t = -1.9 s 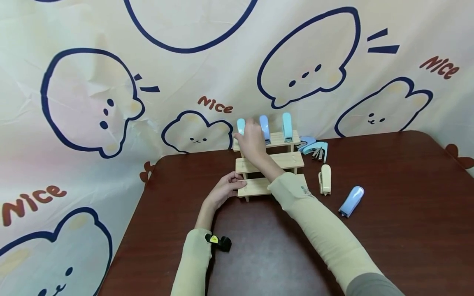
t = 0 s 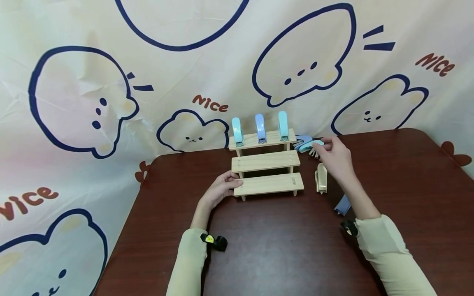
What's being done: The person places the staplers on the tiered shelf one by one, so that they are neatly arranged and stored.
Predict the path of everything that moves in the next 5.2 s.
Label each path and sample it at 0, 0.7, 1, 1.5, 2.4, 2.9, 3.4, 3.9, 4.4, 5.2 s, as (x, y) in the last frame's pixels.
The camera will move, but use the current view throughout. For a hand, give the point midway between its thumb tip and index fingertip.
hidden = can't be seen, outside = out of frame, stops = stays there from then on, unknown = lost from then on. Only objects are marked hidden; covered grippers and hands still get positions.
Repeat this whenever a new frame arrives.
right hand: (313, 140) (316, 148) (315, 155) (314, 163) (311, 170) stops

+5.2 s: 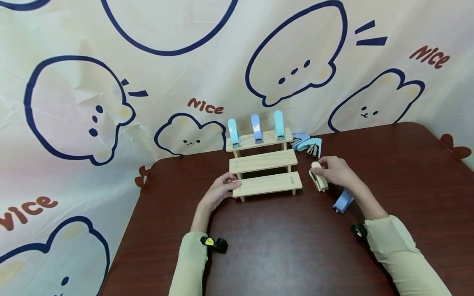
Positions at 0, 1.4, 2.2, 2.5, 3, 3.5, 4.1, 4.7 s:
cream stapler: (318, 176) (318, 176) (324, 165) (323, 162) (315, 157) (298, 154) (288, 157) (285, 156)
right hand: (309, 167) (309, 169) (320, 156) (320, 152) (314, 146) (297, 143) (284, 145) (281, 143)

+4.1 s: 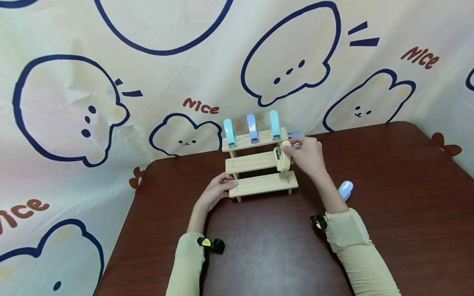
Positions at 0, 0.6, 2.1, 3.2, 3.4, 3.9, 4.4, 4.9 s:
periwinkle blue stapler: (345, 191) (345, 191) (345, 191) (345, 191) (345, 191) (345, 190) (335, 181) (332, 174)
right hand: (280, 145) (276, 143) (270, 149) (312, 160) (324, 170) (326, 172) (326, 169) (325, 165)

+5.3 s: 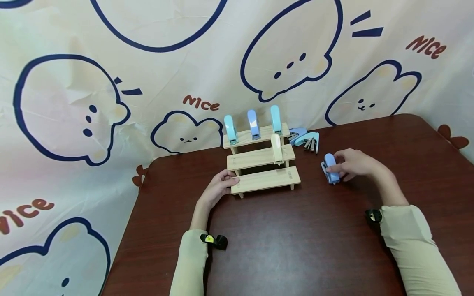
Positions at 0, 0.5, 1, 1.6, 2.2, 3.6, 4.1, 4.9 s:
periwinkle blue stapler: (331, 169) (332, 162) (334, 159) (333, 148) (333, 145) (328, 139) (320, 134) (300, 130)
right hand: (325, 164) (327, 161) (330, 158) (329, 143) (328, 139) (327, 131) (321, 124) (301, 120)

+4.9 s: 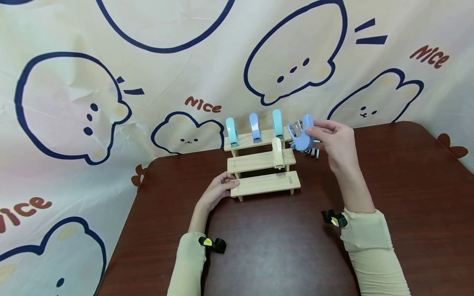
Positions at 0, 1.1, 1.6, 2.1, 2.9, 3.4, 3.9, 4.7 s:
periwinkle blue stapler: (302, 135) (265, 147) (259, 152) stops
right hand: (303, 125) (261, 140) (252, 148) (251, 153) (249, 153) (252, 151) (279, 129) (313, 148)

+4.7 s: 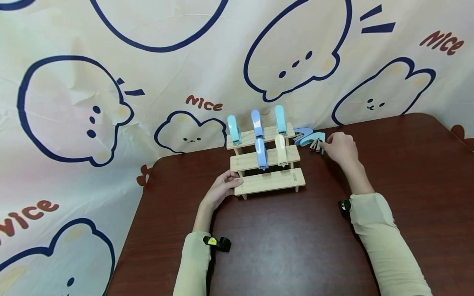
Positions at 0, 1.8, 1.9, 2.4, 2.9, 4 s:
teal stapler: (313, 140) hidden (325, 161) (323, 156) (326, 138) (331, 133)

